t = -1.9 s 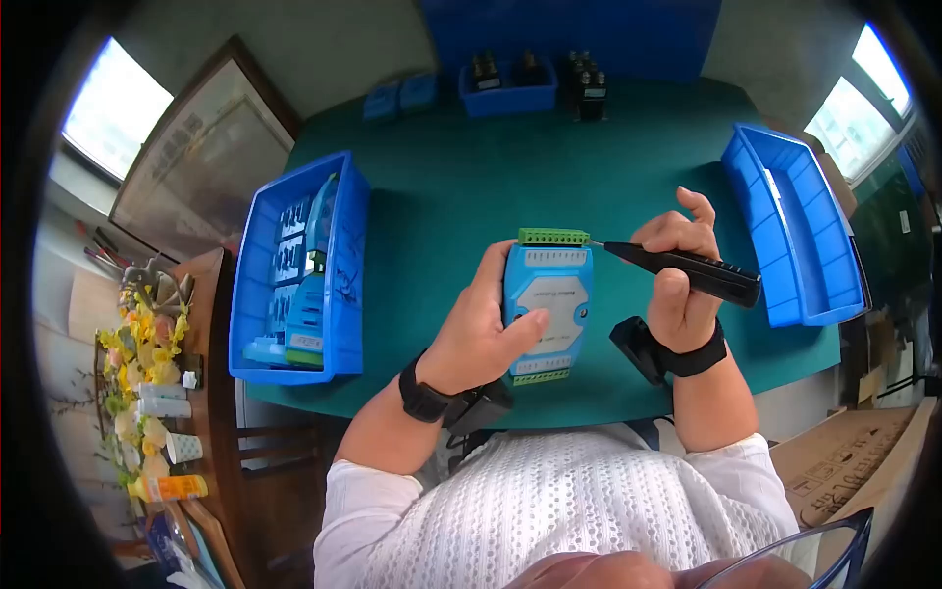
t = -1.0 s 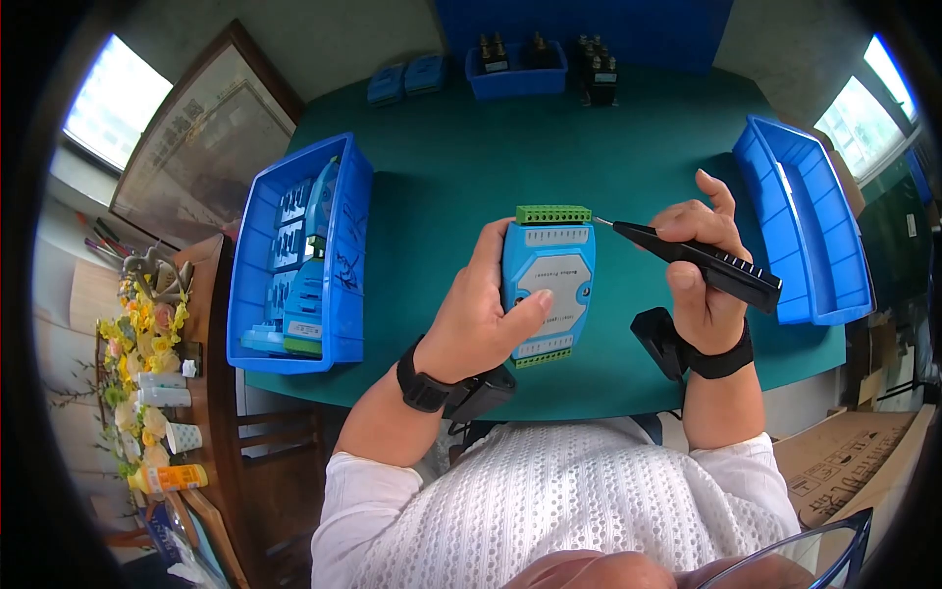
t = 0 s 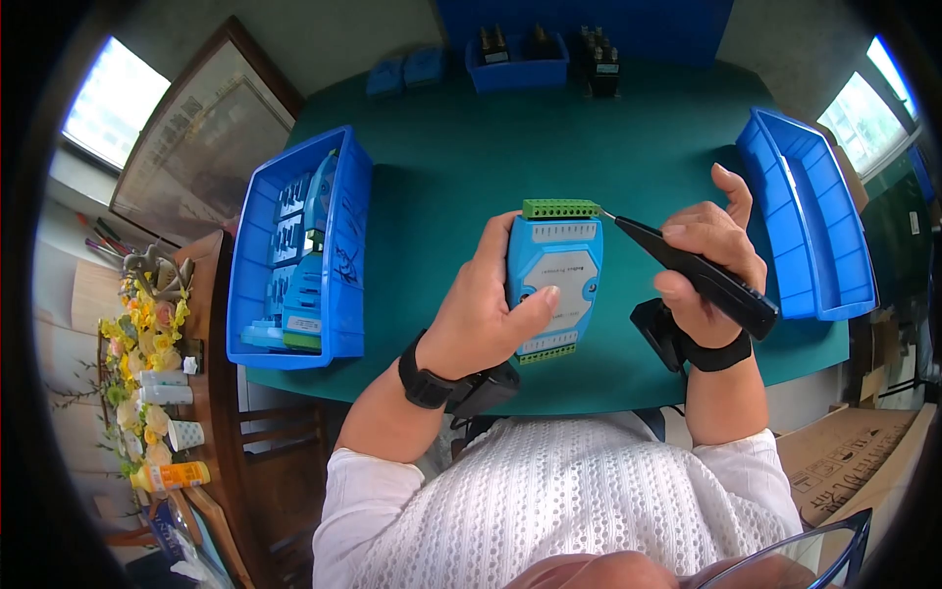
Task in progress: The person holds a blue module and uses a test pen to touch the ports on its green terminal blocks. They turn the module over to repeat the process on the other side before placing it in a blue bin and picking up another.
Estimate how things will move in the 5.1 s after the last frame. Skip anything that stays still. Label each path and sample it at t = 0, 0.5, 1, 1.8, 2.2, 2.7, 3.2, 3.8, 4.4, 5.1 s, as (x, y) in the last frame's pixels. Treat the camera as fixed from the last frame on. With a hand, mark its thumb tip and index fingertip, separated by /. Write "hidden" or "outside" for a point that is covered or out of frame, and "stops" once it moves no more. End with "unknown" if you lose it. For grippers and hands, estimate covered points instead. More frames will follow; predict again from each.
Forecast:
black test pen: (695, 269) (699, 266) (690, 270) (734, 257) (735, 241) (709, 266) (701, 279) (707, 288) (687, 308) (686, 302)
left hand: (558, 293)/(535, 219) (556, 294)/(539, 223) (556, 295)/(536, 221) (558, 295)/(545, 227) (561, 302)/(549, 229) (563, 307)/(546, 228) (562, 305)/(538, 224) (561, 310)/(540, 226) (570, 311)/(544, 226) (569, 309)/(548, 224)
right hand: (632, 290)/(668, 243) (655, 300)/(667, 240) (634, 291)/(652, 244) (731, 288)/(721, 221) (759, 258)/(723, 210) (680, 306)/(678, 240) (643, 299)/(661, 255) (659, 329)/(666, 265) (620, 340)/(664, 263) (620, 334)/(661, 263)

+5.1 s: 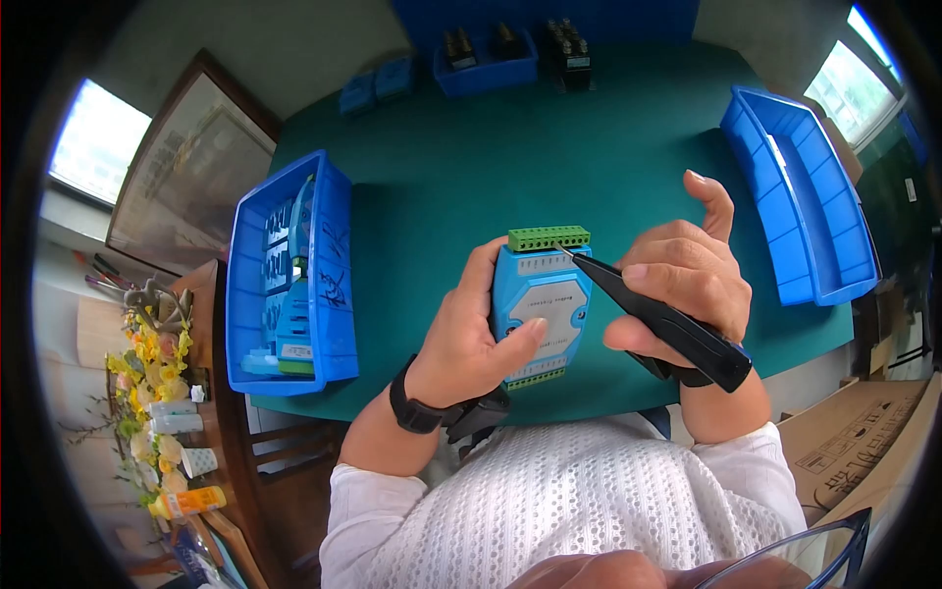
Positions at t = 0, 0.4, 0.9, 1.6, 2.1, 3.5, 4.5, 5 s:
black test pen: (658, 317) (658, 318) (653, 313) (641, 305) (633, 308) (642, 312) (634, 320) (625, 310)
right hand: (589, 354)/(629, 276) (585, 330)/(623, 294) (586, 339)/(618, 285) (578, 307)/(603, 286) (573, 305)/(593, 290) (569, 343)/(605, 276) (582, 316)/(596, 298) (583, 309)/(588, 296)

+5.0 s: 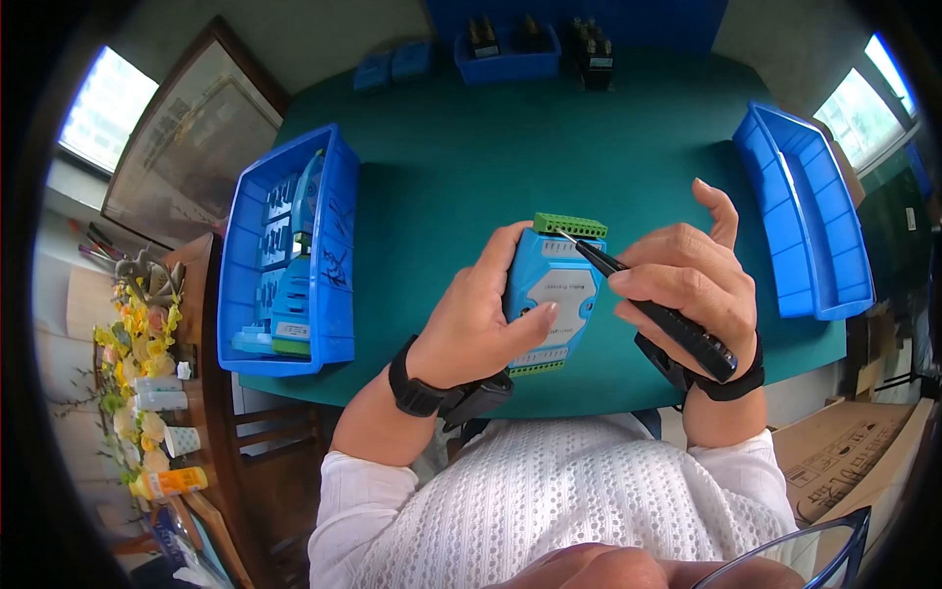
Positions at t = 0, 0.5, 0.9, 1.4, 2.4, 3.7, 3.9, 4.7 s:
blue module with green terminal blocks: (553, 293) (553, 292) (556, 294) (551, 258) (460, 181) (468, 218) stops
black test pen: (652, 305) (656, 322) (648, 316) (647, 367) (678, 190) (643, 336) (638, 333) (631, 335)
left hand: (556, 308)/(539, 226) (554, 310)/(537, 224) (560, 313)/(540, 226) (551, 301)/(529, 214) (395, 196)/(468, 157) (363, 236)/(493, 193) (370, 224)/(493, 191) (369, 245)/(482, 191)
right hand: (608, 301)/(619, 287) (611, 308)/(625, 305) (607, 306)/(621, 298) (604, 360)/(623, 349) (690, 186)/(664, 167) (599, 390)/(619, 316) (582, 385)/(614, 316) (566, 375)/(612, 318)

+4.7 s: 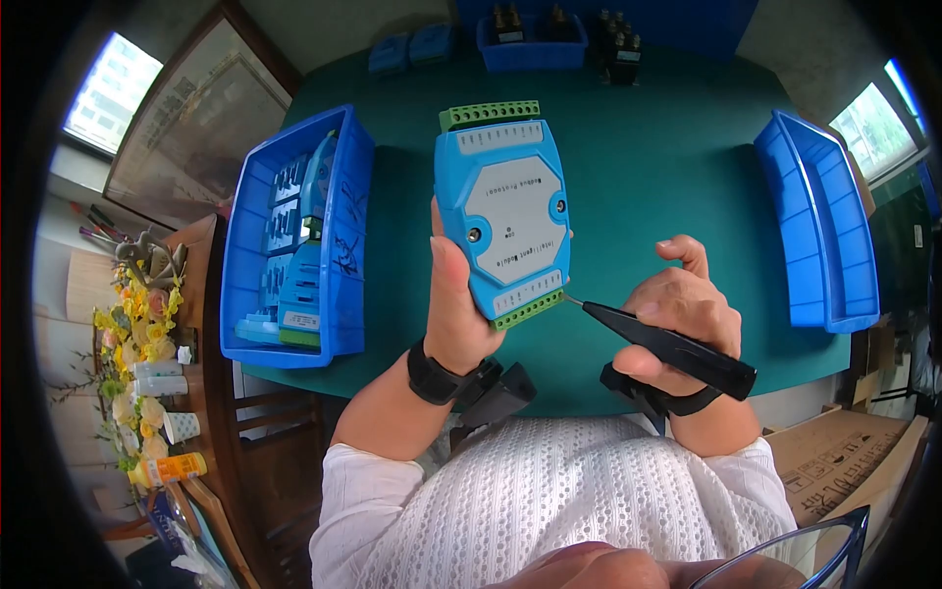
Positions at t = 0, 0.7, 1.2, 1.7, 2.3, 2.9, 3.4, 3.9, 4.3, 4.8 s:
blue module with green terminal blocks: (503, 214) (510, 213) (514, 211) (513, 215) (527, 211) (559, 227) (564, 229) (554, 222) stops
black test pen: (665, 345) (677, 341) (669, 346) (658, 358) (663, 348) (661, 364) (659, 367) (662, 369) (656, 364) (658, 380)
left hand: (393, 238)/(512, 183) (395, 221)/(527, 185) (406, 216)/(537, 187) (403, 233)/(519, 180) (432, 204)/(538, 183) (468, 199)/(571, 203) (480, 201)/(573, 205) (456, 205)/(560, 200) (446, 214)/(550, 196) (455, 221)/(557, 200)
right hand: (598, 382)/(646, 326) (615, 390)/(660, 324) (607, 394)/(646, 331) (584, 382)/(641, 332) (595, 386)/(640, 328) (601, 383)/(637, 350) (606, 364)/(632, 357) (607, 364)/(633, 361) (595, 366)/(630, 351) (587, 399)/(637, 348)

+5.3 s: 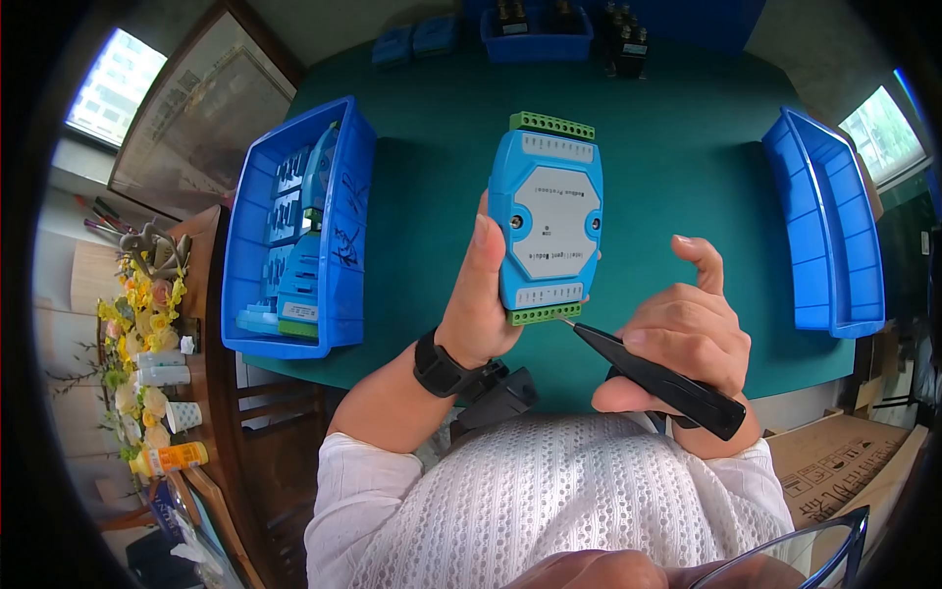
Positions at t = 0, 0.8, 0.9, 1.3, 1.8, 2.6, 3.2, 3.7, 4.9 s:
black test pen: (658, 380) (662, 385) (660, 386) (654, 376) (656, 364) (660, 325) (646, 344) (655, 355) (652, 360)
left hand: (450, 215)/(558, 193) (458, 218)/(560, 195) (458, 218)/(560, 195) (466, 215)/(563, 192) (478, 205)/(558, 183) (485, 203)/(582, 209) (479, 204)/(562, 195) (467, 206)/(565, 198) (473, 219)/(549, 185)
right hand: (589, 408)/(634, 349) (595, 418)/(643, 354) (593, 417)/(641, 353) (582, 398)/(631, 348) (592, 376)/(629, 347) (637, 345)/(645, 296) (597, 358)/(616, 323) (607, 375)/(628, 334) (584, 405)/(634, 343)

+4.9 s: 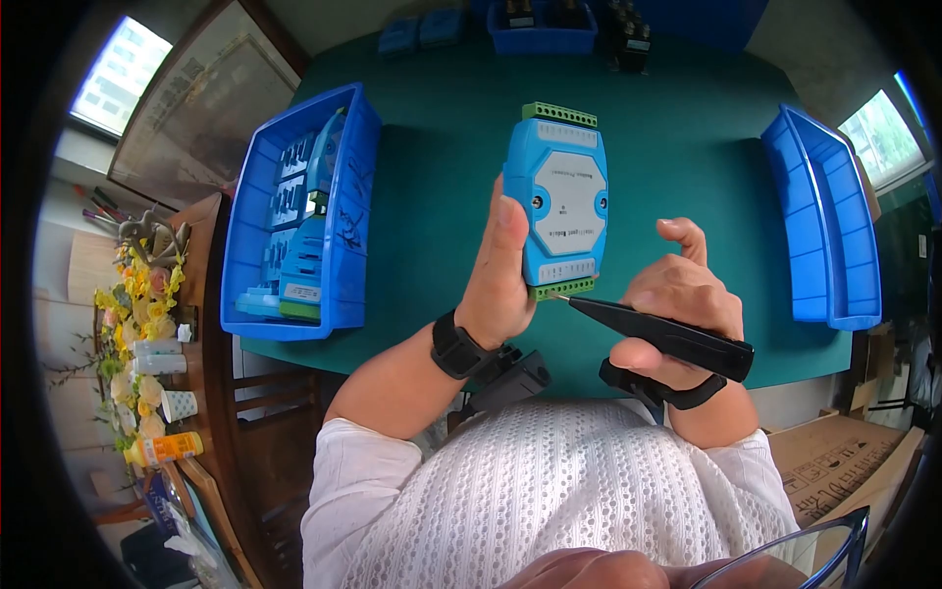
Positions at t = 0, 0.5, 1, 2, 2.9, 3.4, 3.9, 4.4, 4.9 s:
blue module with green terminal blocks: (559, 202) (559, 200) (556, 198) (527, 179) (501, 178) (502, 190) (534, 199) (570, 257) (570, 210)
black test pen: (659, 333) (655, 327) (648, 337) (710, 276) (712, 235) (678, 260) (725, 223) (755, 229) (747, 213)
left hand: (484, 195)/(556, 168) (490, 188)/(557, 166) (493, 192)/(553, 161) (453, 160)/(552, 168) (415, 164)/(525, 153) (431, 161)/(531, 176) (441, 191)/(585, 193) (496, 293)/(613, 225) (523, 192)/(587, 181)
right hand: (593, 378)/(641, 317) (593, 343)/(634, 312) (592, 344)/(626, 323) (715, 284)/(704, 245) (722, 223)/(705, 213) (644, 250)/(665, 229) (763, 212)/(726, 207) (771, 202)/(758, 223) (766, 200)/(735, 191)

